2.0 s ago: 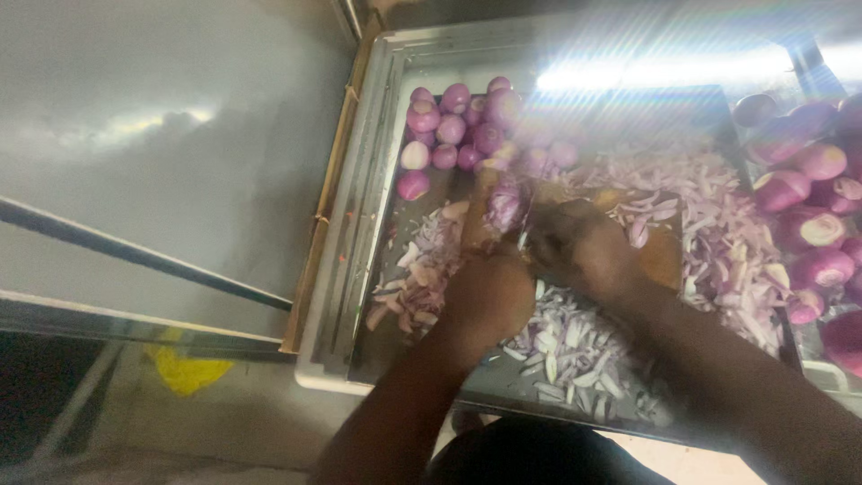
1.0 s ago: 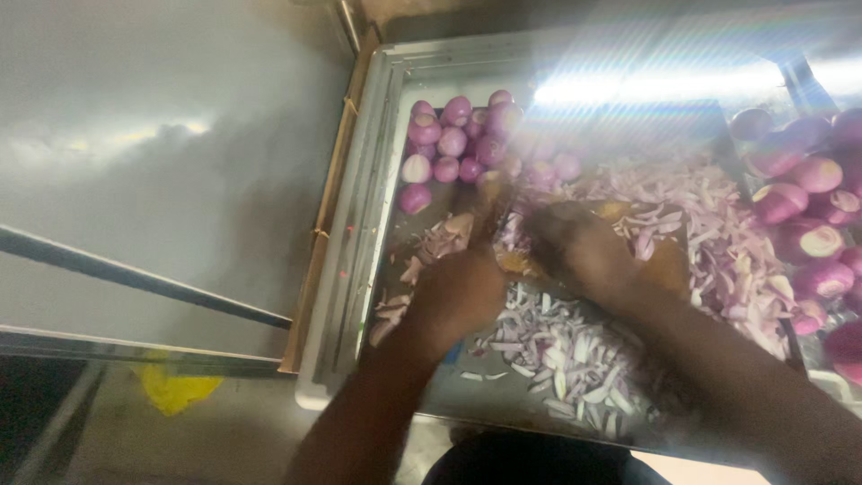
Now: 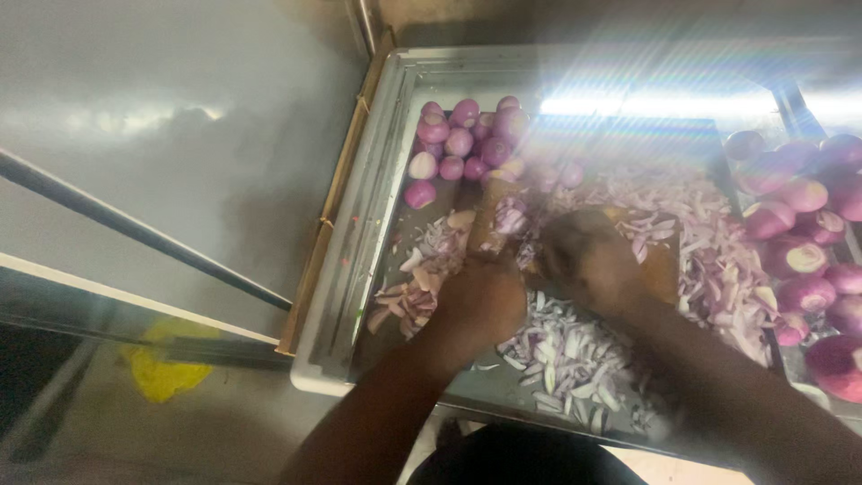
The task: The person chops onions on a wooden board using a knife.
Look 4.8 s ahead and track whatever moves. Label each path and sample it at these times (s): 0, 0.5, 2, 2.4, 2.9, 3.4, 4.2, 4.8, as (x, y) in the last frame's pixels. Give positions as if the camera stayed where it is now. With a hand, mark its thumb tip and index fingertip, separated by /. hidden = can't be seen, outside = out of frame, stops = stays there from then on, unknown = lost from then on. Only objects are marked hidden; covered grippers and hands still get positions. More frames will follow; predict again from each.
long knife with blue handle: (523, 242) (390, 249) (476, 252) (453, 221) (472, 233) (497, 245) (503, 236) (506, 261)
peeled red onion: (517, 220) (464, 248) hidden hidden hidden hidden hidden hidden
peeled red onion: hidden hidden (532, 235) (526, 229) (517, 228) stops
left hand: (511, 282)/(505, 239) (409, 309)/(408, 305) (481, 322)/(466, 317) (439, 289)/(435, 271) (469, 298)/(457, 236) (487, 310)/(484, 254) (503, 299)/(493, 238) (495, 340)/(481, 279)
right hand: (537, 263)/(544, 241) (482, 240)/(463, 219) (529, 250)/(523, 203) (522, 249)/(528, 213) (521, 248)/(524, 216) (523, 247)/(524, 226) stops

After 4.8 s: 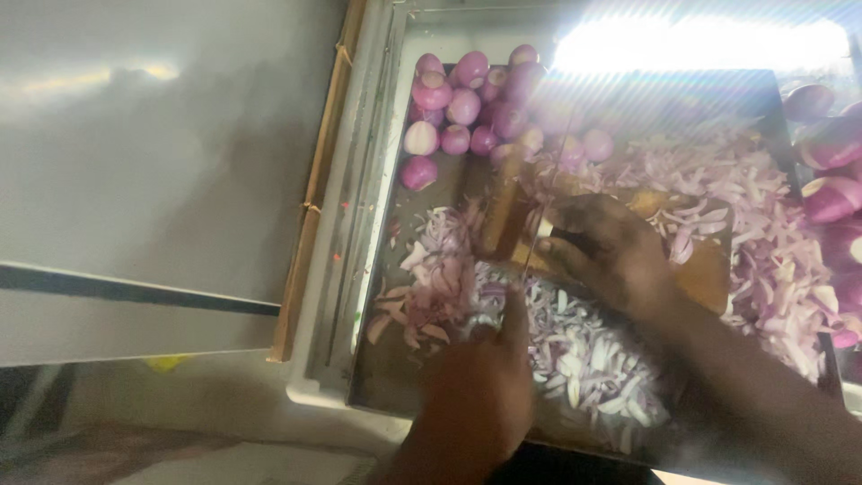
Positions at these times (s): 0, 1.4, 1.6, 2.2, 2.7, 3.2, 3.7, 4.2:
long knife with blue handle: (529, 263) (531, 247) (538, 233) (493, 245) (507, 260) (511, 256) (517, 242) (527, 240)
left hand: (517, 358)/(498, 283) (524, 330)/(517, 264) (528, 311)/(525, 248) (490, 339)/(469, 281) (497, 353)/(491, 278) (506, 346)/(483, 274) (508, 324)/(494, 257) (525, 320)/(512, 248)
right hand: (545, 247)/(556, 221) (541, 248)/(552, 224) (545, 244)/(554, 220) (547, 242)/(538, 221) (555, 246)/(543, 225) (546, 250)/(543, 212) stops

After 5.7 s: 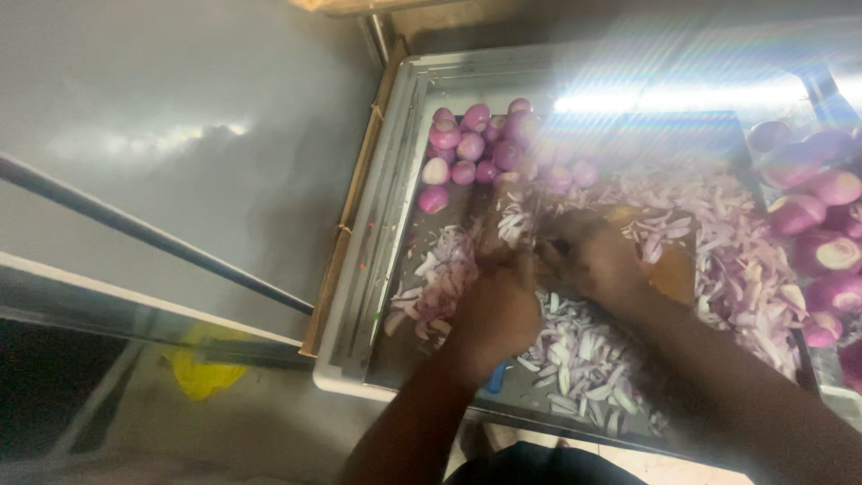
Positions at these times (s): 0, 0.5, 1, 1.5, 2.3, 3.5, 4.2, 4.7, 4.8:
long knife with blue handle: (531, 236) (532, 232) (532, 229) (510, 237) (527, 232) (426, 249) (403, 245) (403, 239) (407, 239)
peeled red onion: (521, 222) (521, 217) (519, 218) (525, 226) (521, 218) (468, 259) hidden hidden hidden
left hand: (527, 294)/(524, 235) (524, 295)/(516, 237) (527, 282)/(529, 236) (512, 297)/(498, 235) (519, 286)/(517, 240) (437, 321)/(419, 282) (427, 314)/(410, 283) (427, 309)/(408, 279) (428, 308)/(408, 275)
right hand: (540, 249)/(543, 235) (546, 246)/(550, 238) (547, 249)/(549, 238) (541, 248)/(543, 225) (548, 253)/(555, 240) (472, 260)/(464, 236) (494, 264)/(471, 243) (441, 188)/(430, 172) (436, 186)/(421, 168)

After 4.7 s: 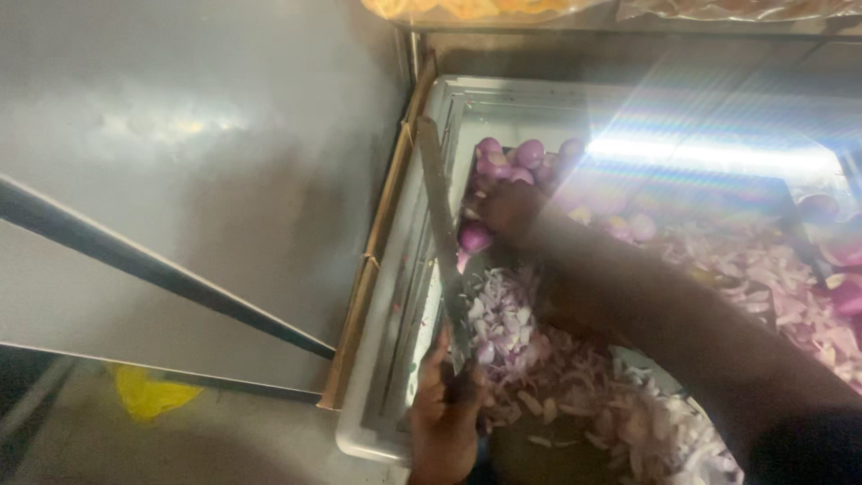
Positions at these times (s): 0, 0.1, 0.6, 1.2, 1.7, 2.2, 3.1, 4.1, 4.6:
long knife with blue handle: (451, 290) (456, 291) (458, 285) (579, 288) (578, 301) (547, 311) (598, 300) (590, 294) (587, 304)
peeled red onion with white cut end: hidden hidden hidden (620, 280) (617, 280) (623, 280) (610, 288) stops
left hand: (480, 378)/(451, 335) (482, 377)/(452, 332) (484, 362)/(457, 323) (581, 343)/(561, 284) (561, 379)/(566, 325) (542, 365)/(532, 317) (587, 380)/(581, 307) (585, 371)/(568, 297) (583, 372)/(568, 315)
right hand: (485, 232)/(472, 212) (479, 228)/(464, 206) (480, 239)/(471, 209) (616, 304)/(607, 265) (613, 305)/(617, 261) (624, 300)/(618, 263) (616, 310)/(623, 268) (609, 311)/(622, 270) (618, 309)/(623, 267)

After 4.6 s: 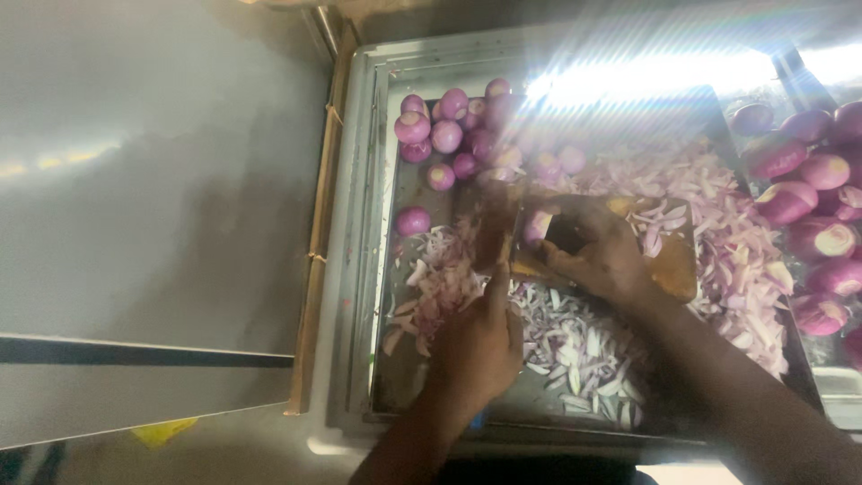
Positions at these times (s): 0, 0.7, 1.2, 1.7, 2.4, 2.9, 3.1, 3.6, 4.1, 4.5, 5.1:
long knife with blue handle: (513, 249) (519, 247) (512, 238) (522, 241) (525, 246) (527, 248) (522, 256) (530, 236) (528, 243) (527, 246) (523, 255)
left hand: (514, 315)/(497, 263) (516, 336)/(496, 270) (520, 314)/(492, 252) (531, 307)/(508, 255) (529, 321)/(508, 269) (535, 313)/(512, 257) (526, 340)/(498, 277) (538, 302)/(519, 237) (537, 310)/(518, 256) (535, 312)/(513, 253) (534, 332)/(508, 269)

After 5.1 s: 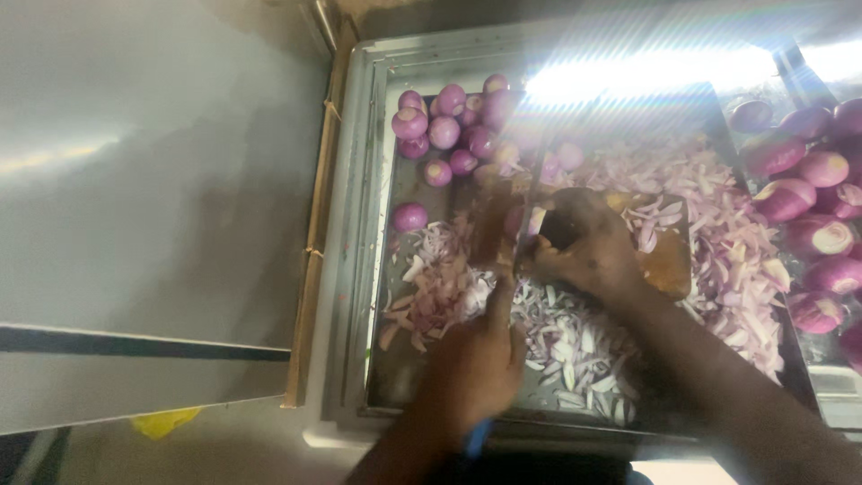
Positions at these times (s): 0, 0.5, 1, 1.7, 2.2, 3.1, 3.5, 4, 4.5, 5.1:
long knife with blue handle: (517, 253) (527, 242) (520, 259) (454, 261) (474, 270) (494, 271) (511, 242) (516, 233) (507, 246) (512, 237)
left hand: (528, 330)/(502, 267) (531, 309)/(511, 252) (524, 339)/(506, 279) (469, 337)/(439, 287) (479, 346)/(457, 295) (485, 337)/(468, 263) (502, 298)/(484, 233) (502, 294)/(484, 217) (504, 305)/(479, 222) (498, 297)/(489, 236)
right hand: (538, 248)/(550, 204) (542, 243)/(551, 204) (539, 243)/(555, 199) (528, 248)/(517, 213) (523, 241)/(519, 211) (538, 245)/(527, 231) (539, 247)/(531, 233) (533, 259)/(533, 226) (534, 255)/(537, 223) (543, 252)/(537, 216)

